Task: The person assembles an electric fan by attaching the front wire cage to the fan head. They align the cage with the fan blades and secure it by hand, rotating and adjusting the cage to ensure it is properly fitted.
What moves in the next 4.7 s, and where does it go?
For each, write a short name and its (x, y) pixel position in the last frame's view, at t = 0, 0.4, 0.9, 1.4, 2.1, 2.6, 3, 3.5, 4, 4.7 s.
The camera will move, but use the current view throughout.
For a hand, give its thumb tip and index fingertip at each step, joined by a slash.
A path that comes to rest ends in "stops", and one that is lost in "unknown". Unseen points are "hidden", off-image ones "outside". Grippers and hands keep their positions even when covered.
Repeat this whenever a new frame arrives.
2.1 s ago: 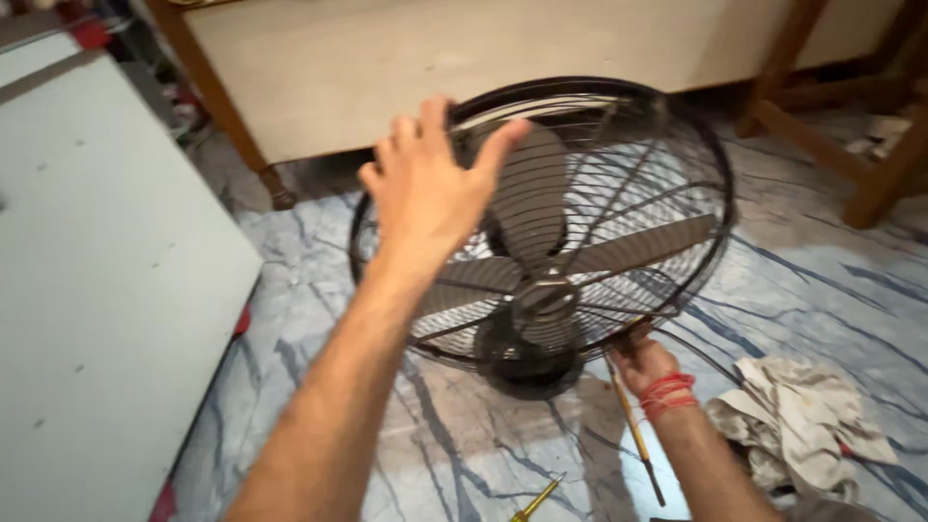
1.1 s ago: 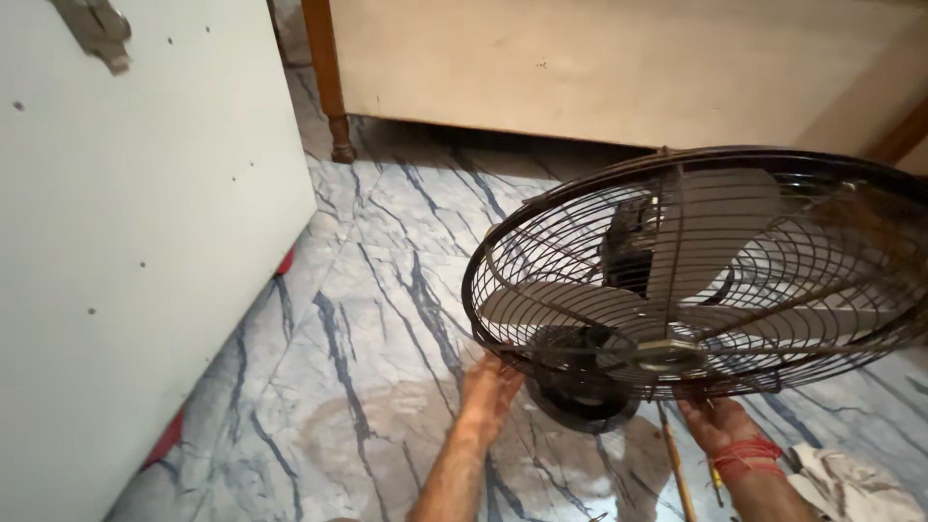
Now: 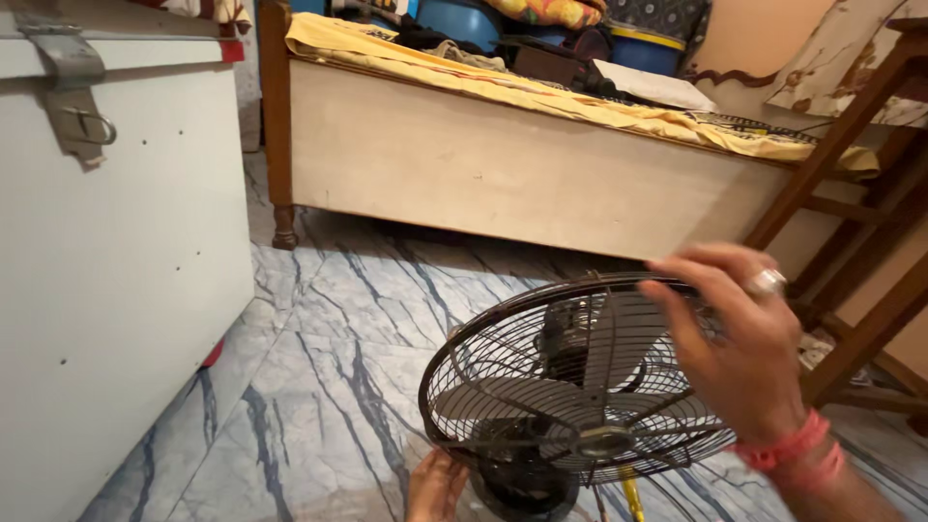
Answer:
black table fan with wire cage: (587, 389) (590, 386) (589, 388) (582, 383) (572, 385) (573, 387) (578, 386) (580, 382) (578, 375) (561, 370)
left hand: (447, 450)/(454, 442) (445, 451)/(452, 442) (454, 448)/(466, 444) (459, 449)/(464, 443) (448, 434)/(450, 422) (451, 437)/(456, 430) (448, 436)/(446, 429) (455, 436)/(459, 428) (465, 441)/(468, 440) (439, 402)/(443, 395)
right hand: (645, 294)/(660, 267) (492, 328)/(492, 314) (490, 324)/(494, 314) (496, 327)/(507, 308) (504, 307)/(514, 295) (506, 308)/(513, 295) (509, 308)/(518, 293) (499, 313)/(509, 300) (522, 290)/(528, 282) (523, 272)/(527, 264)

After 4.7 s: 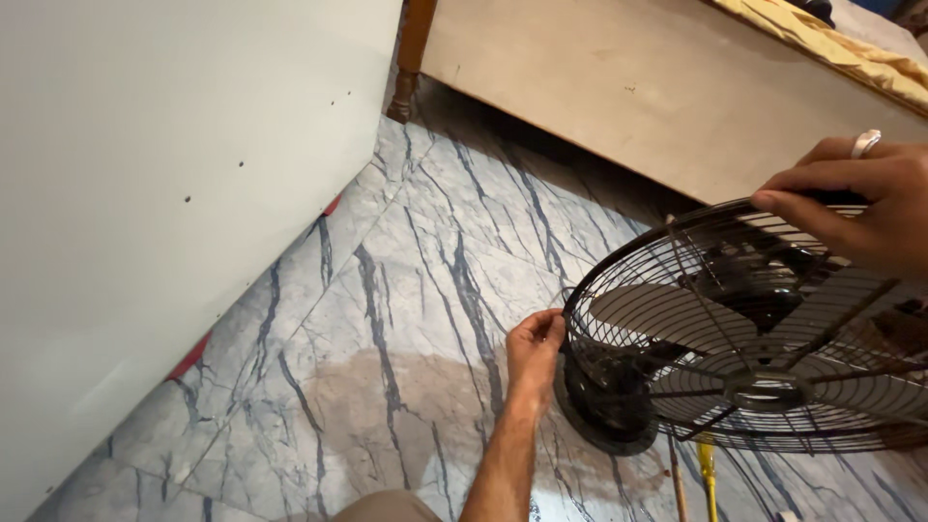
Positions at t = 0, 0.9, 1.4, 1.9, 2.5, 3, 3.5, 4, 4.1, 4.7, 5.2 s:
left hand: (562, 318)/(565, 313) (562, 343)/(569, 348) (555, 337)/(569, 337) (566, 335)/(567, 328) (562, 327)/(563, 321) (560, 330)/(561, 328) (564, 348)/(567, 342) (561, 351)/(563, 347) (563, 349)/(565, 345) (561, 354)/(563, 351) (559, 331)/(560, 325)
right hand: (765, 204)/(768, 197) (765, 199)/(768, 193) (767, 204)/(773, 197) (771, 209)/(774, 198) (769, 208)/(773, 200) (764, 213)/(768, 206) (762, 213)/(767, 206) (762, 212)/(767, 205) (764, 213)/(769, 205) (766, 222)/(766, 214) (763, 226)/(764, 215)

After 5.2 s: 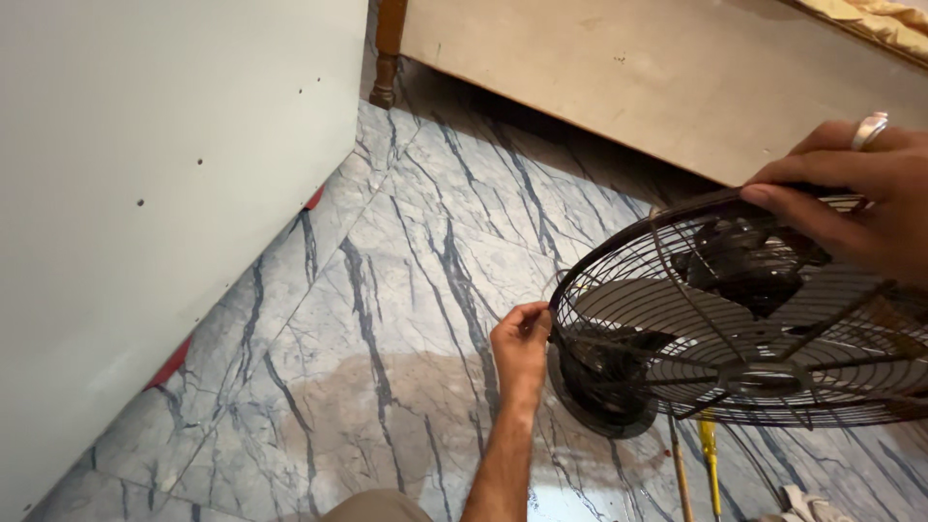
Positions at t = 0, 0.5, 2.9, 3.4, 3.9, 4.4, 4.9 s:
black table fan with wire cage: (737, 312) (736, 316) (805, 328) (815, 325) (818, 328) (866, 336) (925, 351)
left hand: (548, 313)/(549, 307) (553, 323)/(554, 316) (661, 423)/(665, 418) (673, 429)/(670, 417) (719, 426)/(702, 411) (718, 421)/(720, 410) (727, 422)/(729, 409)

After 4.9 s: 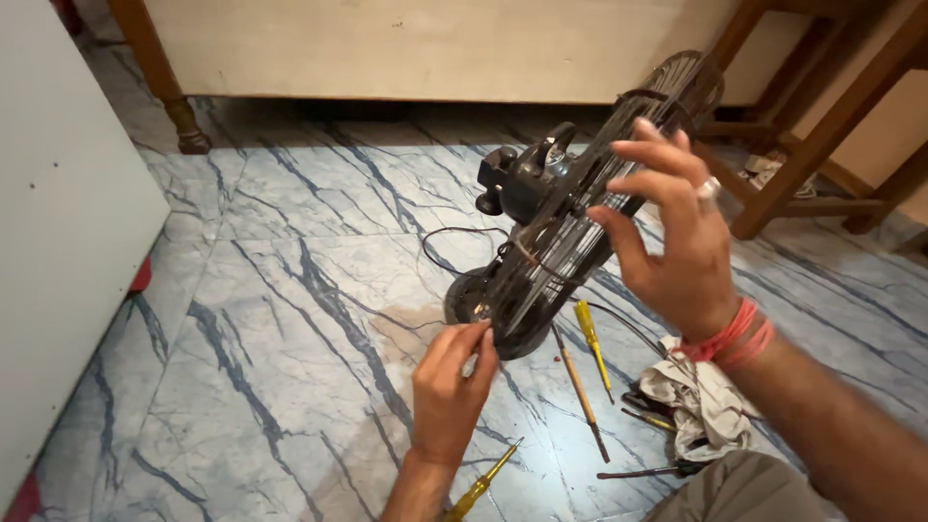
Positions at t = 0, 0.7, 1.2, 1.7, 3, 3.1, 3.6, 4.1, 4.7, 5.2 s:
black table fan with wire cage: (577, 215) (573, 203) (564, 208) (566, 206) (560, 205) (558, 203) (543, 211) (547, 210) (549, 231) (552, 221)
left hand: (489, 334)/(484, 323) (435, 303)/(436, 296) (439, 311)/(439, 301) (469, 326)/(468, 315) (472, 324)/(466, 313) (470, 322)/(465, 312) (464, 321)/(460, 310) (466, 323)/(462, 311) (404, 295)/(402, 287) (403, 298)/(395, 285)
right hand: (613, 215)/(632, 201) (476, 321)/(488, 320) (465, 329)/(475, 312) (484, 343)/(489, 333) (537, 294)/(497, 281) (536, 296)/(504, 280) (511, 312)/(484, 290) (508, 315)/(482, 295) (702, 80)/(702, 39) (718, 78)/(711, 63)

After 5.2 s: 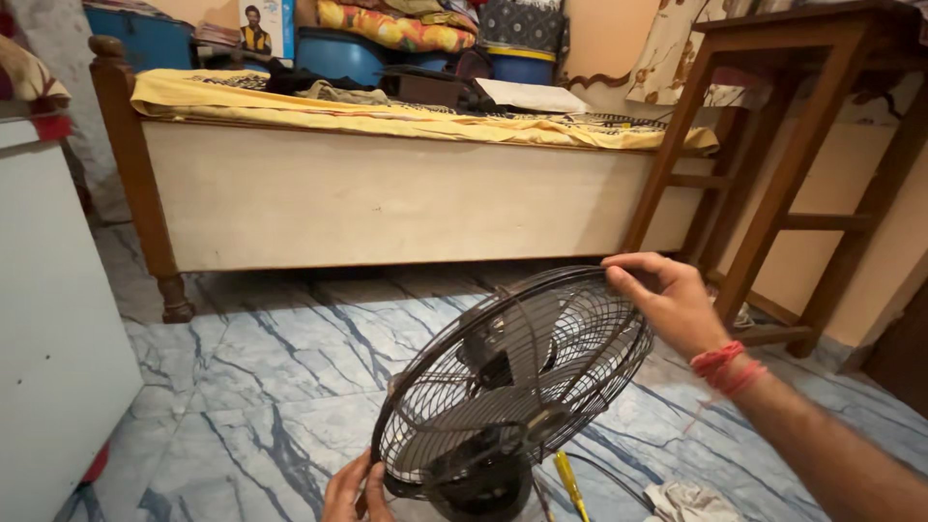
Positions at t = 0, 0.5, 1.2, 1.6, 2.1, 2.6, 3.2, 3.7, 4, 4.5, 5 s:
black table fan with wire cage: (510, 384) (522, 383) (513, 376) (544, 372) (515, 368) (510, 365) (557, 363) (593, 358) (598, 359) (581, 377) (558, 371)
left hand: (379, 464)/(371, 451) (376, 439)/(370, 431) (495, 346)/(461, 308) (561, 320)/(534, 254) (560, 318)/(535, 261) (563, 312)/(531, 260) (527, 307)/(524, 263) (527, 308)/(519, 265) (541, 310)/(538, 260) (601, 317)/(573, 252) (620, 316)/(573, 254)
right hand: (616, 276)/(610, 264) (660, 277)/(647, 260) (673, 351)/(659, 341) (663, 403)/(642, 392) (596, 456)/(587, 444) (579, 455)/(580, 444) (644, 446)/(640, 434) (686, 428)/(687, 420) (686, 428)/(688, 422) (682, 409)/(678, 410) (684, 330)/(685, 320)

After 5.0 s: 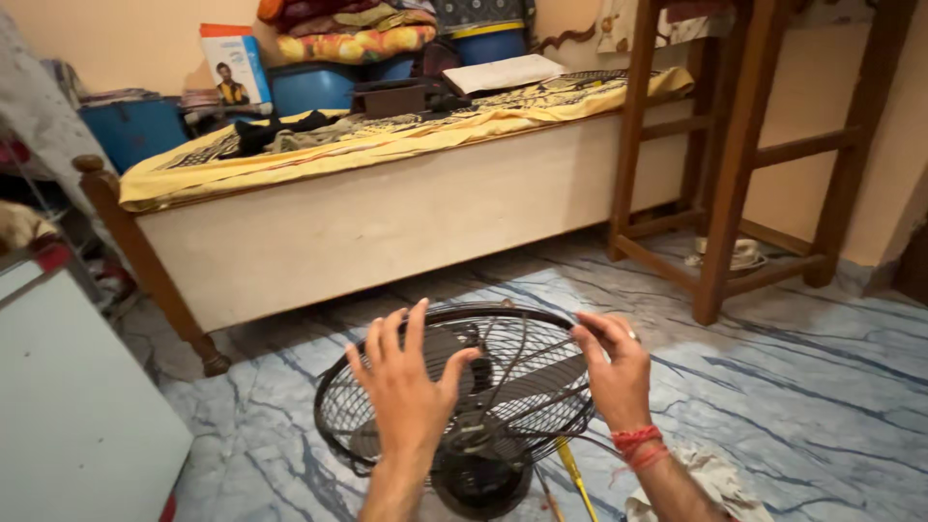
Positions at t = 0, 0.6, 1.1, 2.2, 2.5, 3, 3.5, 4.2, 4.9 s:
black table fan with wire cage: (464, 397) (450, 407) (448, 406) (424, 398) (420, 398) (416, 400) (414, 400) stops
left hand: (478, 350)/(421, 301) (316, 408)/(300, 391) (318, 404)/(321, 392) (317, 395)/(319, 388) (316, 400)/(313, 385) (315, 399)/(311, 387) (315, 400)/(309, 386) (314, 398)/(310, 384) (315, 405)/(316, 390)
right hand: (584, 335)/(586, 323) (569, 314)/(570, 308) (554, 309)/(550, 300) (415, 346)/(420, 317) stops

